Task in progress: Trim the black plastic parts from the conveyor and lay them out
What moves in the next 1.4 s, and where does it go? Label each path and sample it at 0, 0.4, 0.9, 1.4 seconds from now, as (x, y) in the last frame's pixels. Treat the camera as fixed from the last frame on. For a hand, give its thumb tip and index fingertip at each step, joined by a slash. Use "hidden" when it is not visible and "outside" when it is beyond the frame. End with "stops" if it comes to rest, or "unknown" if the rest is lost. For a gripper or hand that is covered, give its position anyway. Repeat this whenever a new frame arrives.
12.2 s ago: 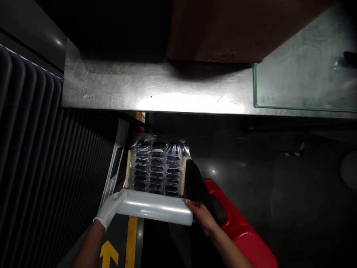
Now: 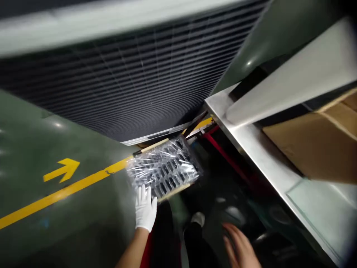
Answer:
left hand: (155, 197)/(151, 187) (160, 175)/(157, 167) (160, 175)/(157, 167) (165, 171)/(161, 163)
right hand: (209, 218)/(204, 206) (167, 153)/(167, 144) (168, 149)/(168, 142) (165, 161)/(163, 153)

